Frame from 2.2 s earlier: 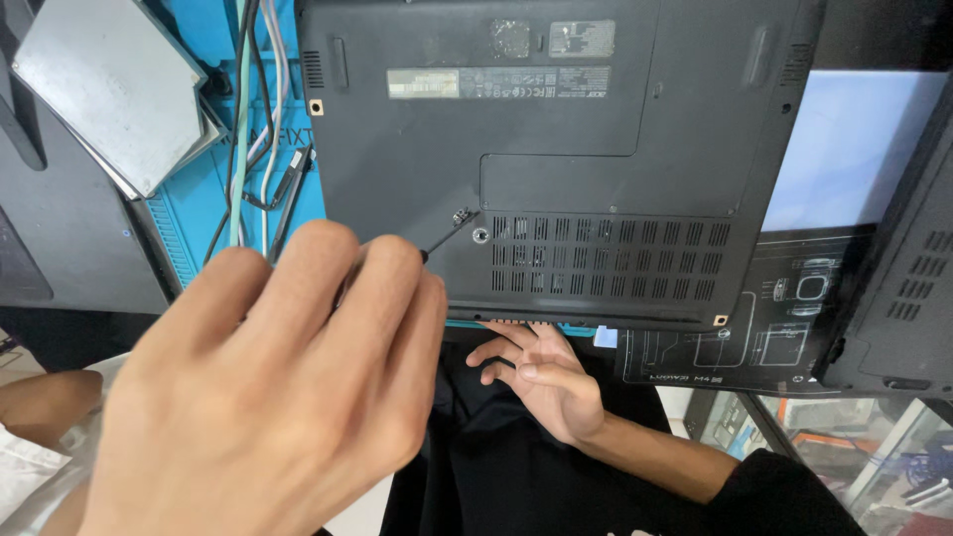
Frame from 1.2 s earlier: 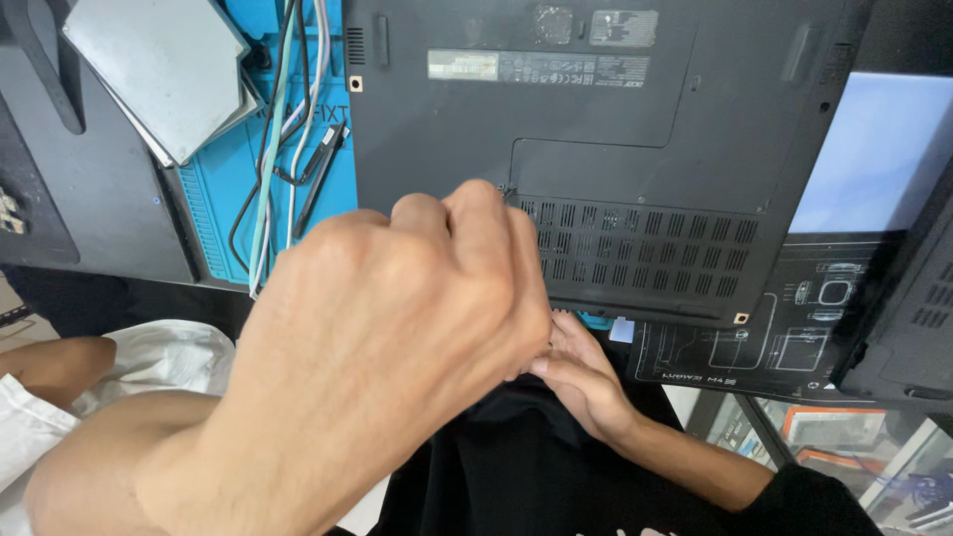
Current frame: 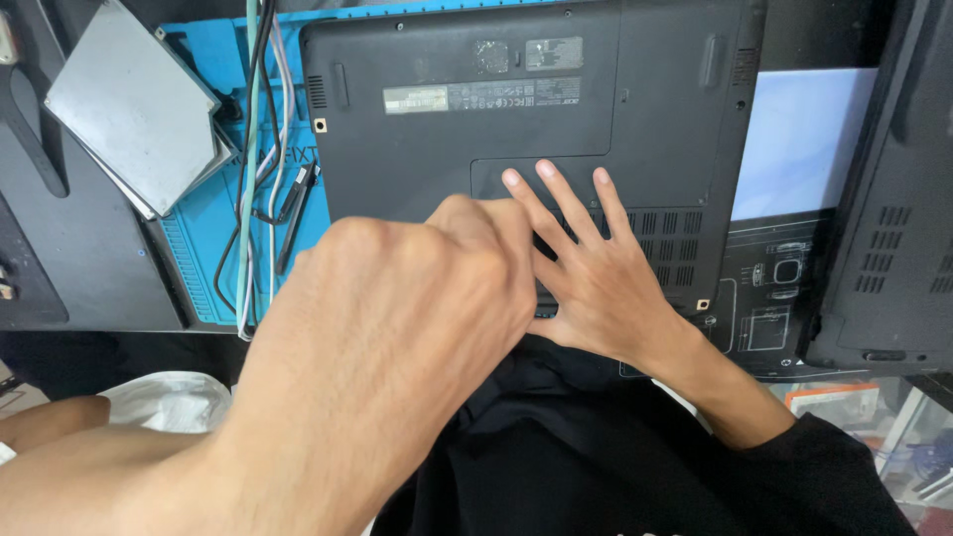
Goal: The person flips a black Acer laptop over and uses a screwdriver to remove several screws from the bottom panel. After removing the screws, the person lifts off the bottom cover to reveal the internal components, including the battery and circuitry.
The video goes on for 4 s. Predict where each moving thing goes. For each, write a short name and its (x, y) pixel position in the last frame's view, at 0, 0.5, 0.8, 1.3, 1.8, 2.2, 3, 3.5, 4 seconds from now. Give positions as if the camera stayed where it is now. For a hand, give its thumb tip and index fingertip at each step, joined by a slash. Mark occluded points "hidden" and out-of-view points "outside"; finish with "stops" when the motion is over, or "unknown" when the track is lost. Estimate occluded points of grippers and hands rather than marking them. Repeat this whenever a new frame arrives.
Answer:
left hand: (420, 274)/(410, 291) (410, 288)/(409, 283) (384, 292)/(405, 264) (397, 277)/(416, 246) (393, 280)/(392, 265) (385, 271)/(371, 279) (404, 258)/(411, 239) (402, 266)/(432, 219) (389, 259)/(399, 240)

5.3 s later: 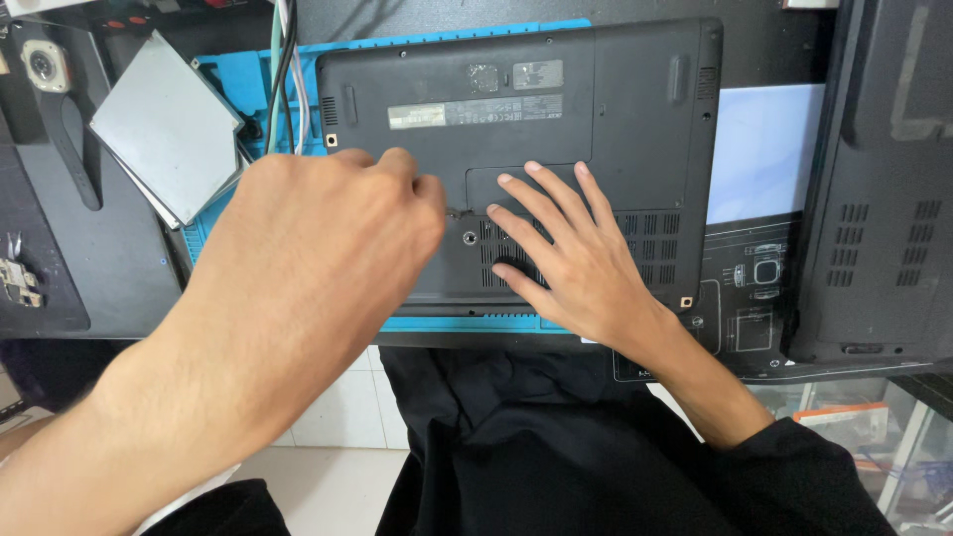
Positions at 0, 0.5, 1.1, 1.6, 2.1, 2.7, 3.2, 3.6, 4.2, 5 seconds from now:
small black-handled screwdriver: (450, 213) (435, 225) (486, 225) (549, 204) hidden hidden hidden hidden hidden hidden
left hand: (360, 241)/(369, 217) (317, 250)/(352, 216) (441, 256)/(413, 229) (436, 231)/(467, 208) (523, 248)/(516, 240) (529, 249)/(527, 260) (525, 236)/(517, 241) (559, 236)/(560, 221) (545, 228)/(518, 242) (518, 214)/(504, 246)
right hand: (498, 274)/(493, 212) (526, 231)/(524, 219) (551, 221)/(540, 199) (570, 255)/(587, 176) (571, 254)/(582, 174) (574, 251)/(583, 173) (570, 256)/(584, 175) (573, 258)/(584, 188) (579, 245)/(584, 198) (584, 228)/(588, 191)

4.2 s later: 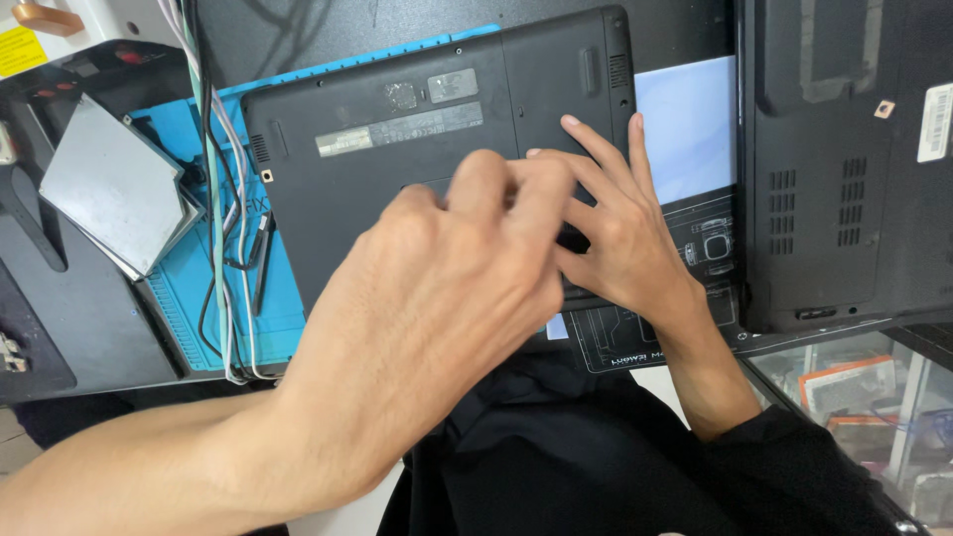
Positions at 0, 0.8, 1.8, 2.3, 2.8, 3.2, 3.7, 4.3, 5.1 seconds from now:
small black-handled screwdriver: hidden hidden (529, 211) (553, 191) (621, 187) (651, 187) hidden hidden hidden
left hand: (468, 246)/(440, 266) (442, 235)/(429, 270) (420, 252)/(424, 251) (440, 222)/(452, 230) (508, 215)/(517, 222) (541, 215)/(551, 211) (619, 242)/(609, 218) (653, 208)/(679, 160) (638, 199)/(672, 139)
right hand: (533, 247)/(529, 200) (536, 229)/(532, 193) (542, 214)/(544, 205) (612, 187)/(609, 175) (607, 205)/(624, 158) (591, 230)/(642, 131) (614, 211)/(652, 124) (627, 213)/(651, 142) (617, 205)/(646, 133)

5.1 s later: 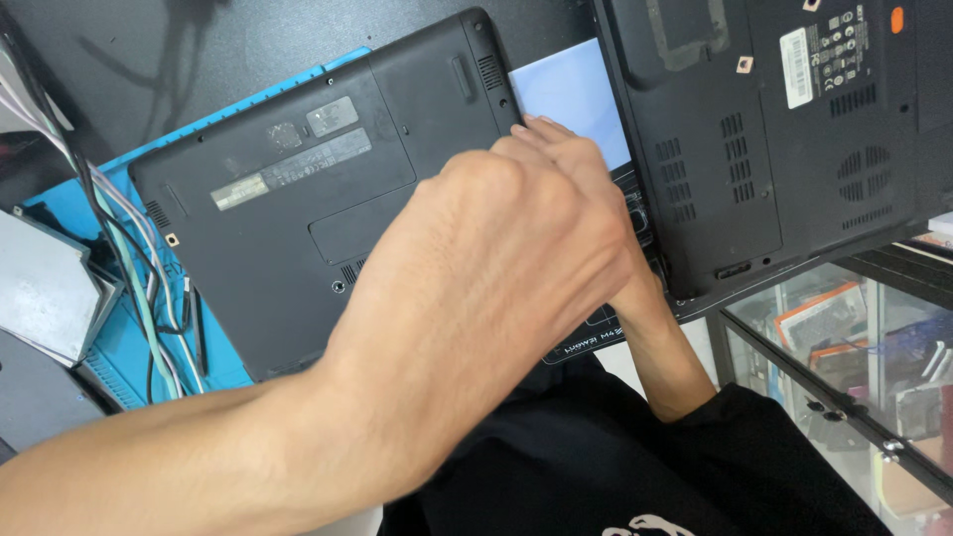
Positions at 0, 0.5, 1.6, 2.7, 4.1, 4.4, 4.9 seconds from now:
small black-handled screwdriver: hidden hidden hidden (326, 245) (132, 406) (153, 405) (166, 395)
left hand: (491, 206)/(508, 142) (530, 194)/(500, 218) (476, 199)/(474, 237) (349, 266)/(344, 258) (194, 403)/(209, 400) (222, 397)/(233, 395) (231, 393)/(241, 396)
right hand: (512, 206)/(525, 131) (525, 205)/(531, 135) (529, 220)/(530, 177) (500, 212)/(483, 182) (349, 300)/(252, 237) (347, 300)/(241, 234) (351, 294)/(243, 224)

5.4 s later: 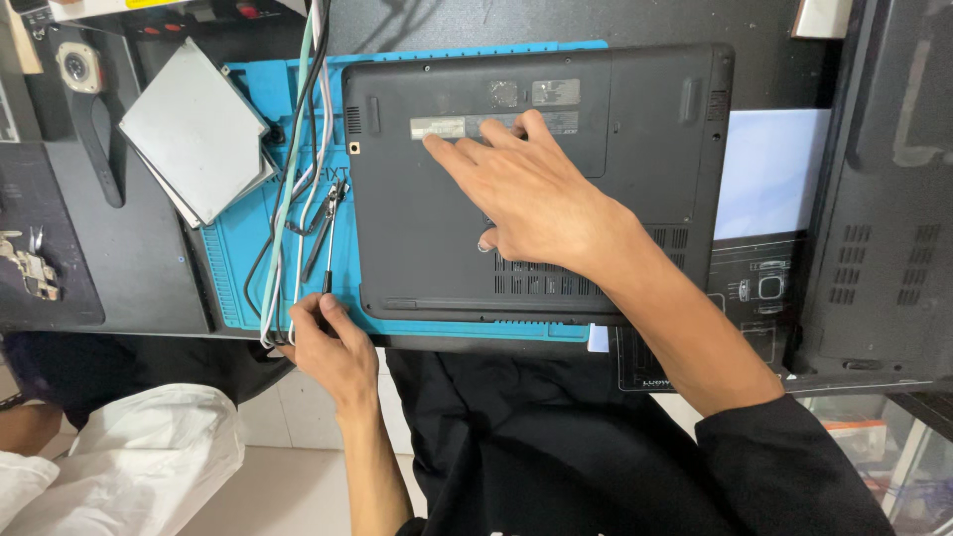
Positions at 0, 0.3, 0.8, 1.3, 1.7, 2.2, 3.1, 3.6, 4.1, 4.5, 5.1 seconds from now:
small black-handled screwdriver: (328, 268) (333, 272) (349, 272) (374, 283) stops
left hand: (329, 297)/(326, 300) (334, 298)/(332, 301) (354, 290)/(343, 301) (339, 294)/(329, 281) (362, 283)/(348, 264) (463, 254)/(443, 222) (465, 250)/(441, 217) (465, 249)/(440, 214) stops
right hand: (491, 246)/(436, 139) (494, 245)/(435, 134) (487, 238)/(426, 134) (492, 241)/(437, 142) (495, 240)/(434, 139) (492, 216)/(438, 135) (490, 190)/(444, 139) (491, 194)/(444, 133) (484, 194)/(442, 128) (484, 201)/(441, 136) (476, 221)/(452, 150)

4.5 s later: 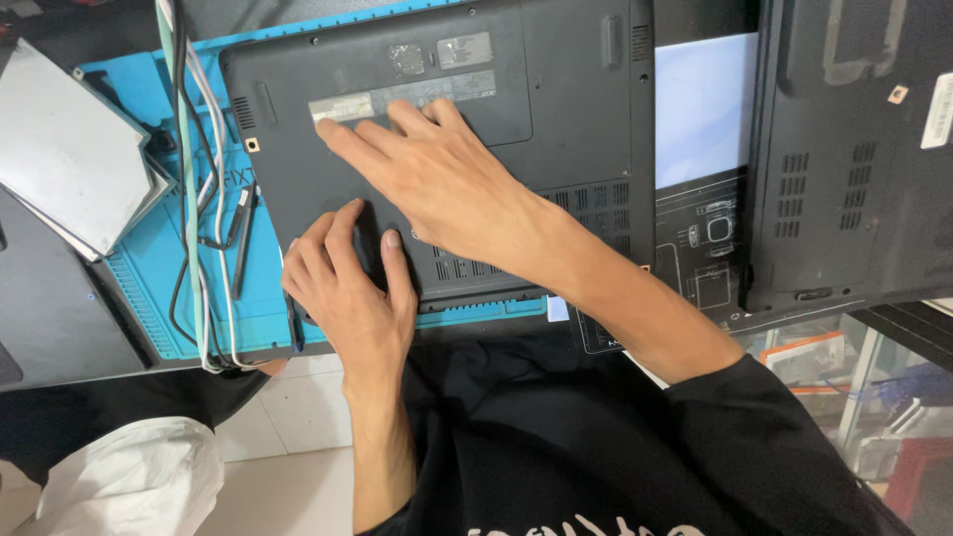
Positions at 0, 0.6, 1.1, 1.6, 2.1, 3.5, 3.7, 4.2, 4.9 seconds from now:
black L-shaped laptop bottom cover: (575, 118) (575, 118) (575, 118) (575, 90) (575, 101) outside hidden hidden hidden
left hand: (391, 238)/(355, 204) (390, 236)/(356, 202) (426, 225)/(377, 184) (473, 214)/(422, 150) (478, 206)/(432, 140) outside outside unknown
right hand: (403, 187)/(332, 123) (401, 209)/(355, 135) (396, 179)/(353, 136) (486, 178)/(446, 103) (504, 206)/(514, 126) outside unknown

